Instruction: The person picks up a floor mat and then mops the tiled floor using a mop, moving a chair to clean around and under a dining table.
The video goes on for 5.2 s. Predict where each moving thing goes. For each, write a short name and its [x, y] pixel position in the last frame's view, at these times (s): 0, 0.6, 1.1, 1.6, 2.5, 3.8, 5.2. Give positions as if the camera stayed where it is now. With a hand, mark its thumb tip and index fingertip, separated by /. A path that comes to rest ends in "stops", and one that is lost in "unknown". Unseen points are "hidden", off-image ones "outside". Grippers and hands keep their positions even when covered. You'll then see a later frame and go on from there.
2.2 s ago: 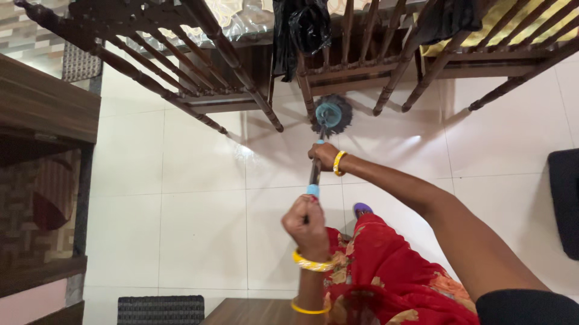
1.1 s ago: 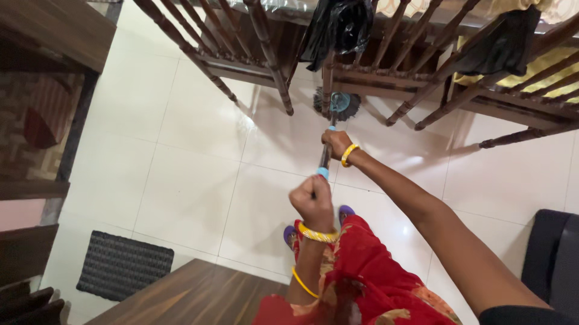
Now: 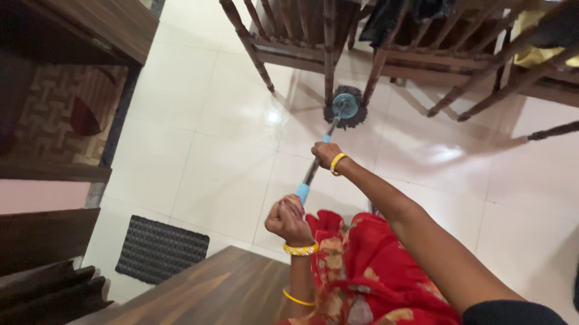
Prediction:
blue spin mop with steel handle: [326, 141] [314, 126] [341, 104] [340, 97] [328, 110] [323, 168] [263, 109]
left hand: [282, 203]/[291, 219] [263, 184]/[269, 201] [319, 154]/[323, 164] [293, 139]/[296, 153] [285, 119]/[291, 138] [265, 171]/[278, 199] [209, 154]/[214, 160]
right hand: [319, 158]/[318, 156] [312, 146]/[313, 143] [340, 122]/[337, 117] [340, 117]/[338, 115] [315, 126]/[315, 124] [312, 169]/[313, 166] [268, 122]/[265, 119]

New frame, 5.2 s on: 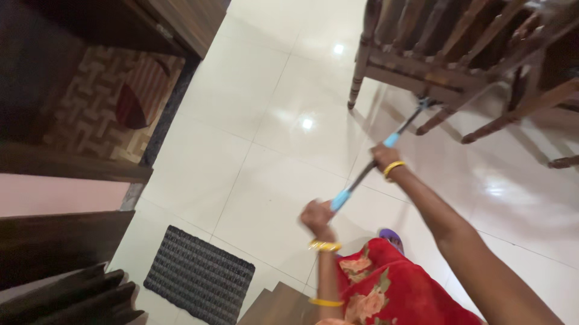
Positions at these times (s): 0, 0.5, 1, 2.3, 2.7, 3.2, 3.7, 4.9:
blue spin mop with steel handle: [387, 144] [375, 145] [271, 210] [245, 224] [294, 235] [450, 220] [572, 240] outside
left hand: [316, 197]/[324, 206] [299, 198]/[305, 217] outside outside [141, 323]/outside [370, 242]/[376, 276] [526, 229]/[525, 262] outside
right hand: [376, 156]/[372, 152] [360, 164]/[361, 161] [259, 226]/[258, 221] [245, 231]/[245, 229] [284, 233]/[284, 231] [410, 210]/[411, 210] [490, 224]/[492, 221] outside

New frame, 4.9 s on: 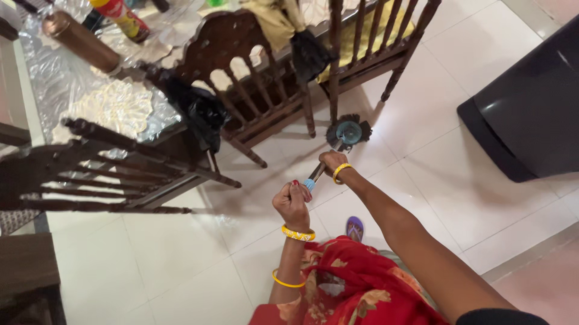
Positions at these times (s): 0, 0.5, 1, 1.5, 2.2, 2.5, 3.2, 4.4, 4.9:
blue spin mop with steel handle: [329, 158] [337, 146] [350, 116] [379, 98] [401, 149] [402, 171] [426, 153] [475, 183] [419, 201]
left hand: [293, 183]/[301, 198] [281, 141]/[287, 161] [308, 99]/[312, 118] [341, 75]/[354, 91] [404, 188]/[429, 200] [442, 237]/[470, 243] [478, 217]/[504, 214] outside [533, 284]/[548, 272]
right hand: [325, 165]/[324, 165] [328, 157]/[326, 154] [341, 129]/[340, 127] [360, 126]/[362, 122] [377, 175]/[375, 175] [377, 193]/[374, 193] [398, 175]/[398, 176] [451, 212]/[447, 206] [405, 220]/[401, 220]

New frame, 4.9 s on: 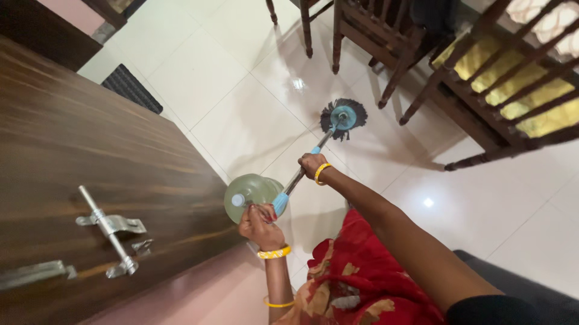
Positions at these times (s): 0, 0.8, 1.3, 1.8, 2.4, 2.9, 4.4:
blue spin mop with steel handle: [314, 153] [306, 74] [324, 44] [341, 58] [311, 52] [308, 99] [420, 142]
left hand: [251, 206]/[264, 219] [218, 71]/[219, 82] [245, 4]/[241, 15] [270, 52]/[266, 59] [228, 31]/[228, 44] [218, 102]/[225, 118] [376, 187]/[382, 199]
right hand: [304, 169]/[303, 166] [299, 96]/[298, 94] [319, 62]/[320, 62] [334, 81]/[335, 78] [302, 81]/[304, 80] [290, 125]/[290, 124] [405, 159]/[402, 152]

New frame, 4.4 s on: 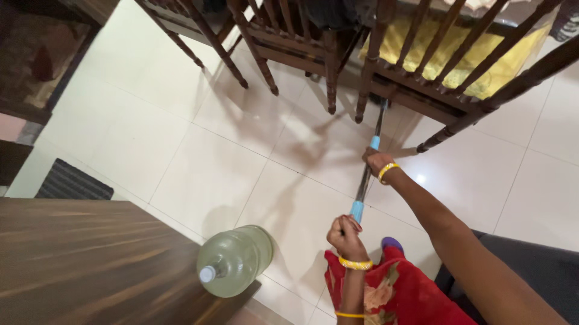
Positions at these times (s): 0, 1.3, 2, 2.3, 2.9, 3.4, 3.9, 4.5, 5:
blue spin mop with steel handle: [374, 146] [321, 195] [381, 175] [381, 191] [315, 259] [387, 237] [494, 165] [481, 171] [526, 154]
left hand: [343, 217]/[353, 230] [191, 247]/[209, 266] [307, 219]/[318, 226] [320, 236]/[322, 237] outside [265, 266]/[275, 289] [468, 231]/[479, 253] [426, 180]/[434, 206] [511, 185]/[504, 203]
right hand: [370, 164]/[364, 158] [300, 202]/[299, 200] [364, 185]/[362, 183] [362, 194]/[364, 192] [295, 257]/[293, 255] [366, 235]/[364, 231] [459, 187]/[457, 179] [432, 182]/[434, 176] [470, 165]/[466, 153]

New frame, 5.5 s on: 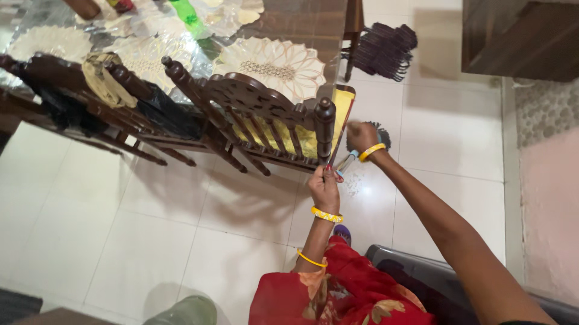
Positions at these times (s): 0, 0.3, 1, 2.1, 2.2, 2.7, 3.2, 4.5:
blue spin mop with steel handle: [351, 158] [351, 157] [344, 130] [360, 132] [351, 124] [351, 122] [353, 109] [392, 79]
wooden chair with yellow cushion: [276, 126] [276, 126] [269, 124] [265, 120] [263, 119] [275, 124] [274, 118] [256, 96]
left hand: [329, 165]/[336, 178] [318, 157]/[326, 164] [326, 133]/[321, 146] [342, 111]/[347, 114] [288, 84]/[292, 90] [226, 64]/[229, 76] [214, 64]/[224, 76] [397, 8]/[403, 24]
right hand: [347, 128]/[347, 124] [309, 104]/[316, 95] [323, 103]/[328, 104] [339, 126]/[342, 113] [323, 117]/[333, 99] [322, 114]/[331, 102] [329, 94]/[338, 85] [367, 94]/[372, 83]

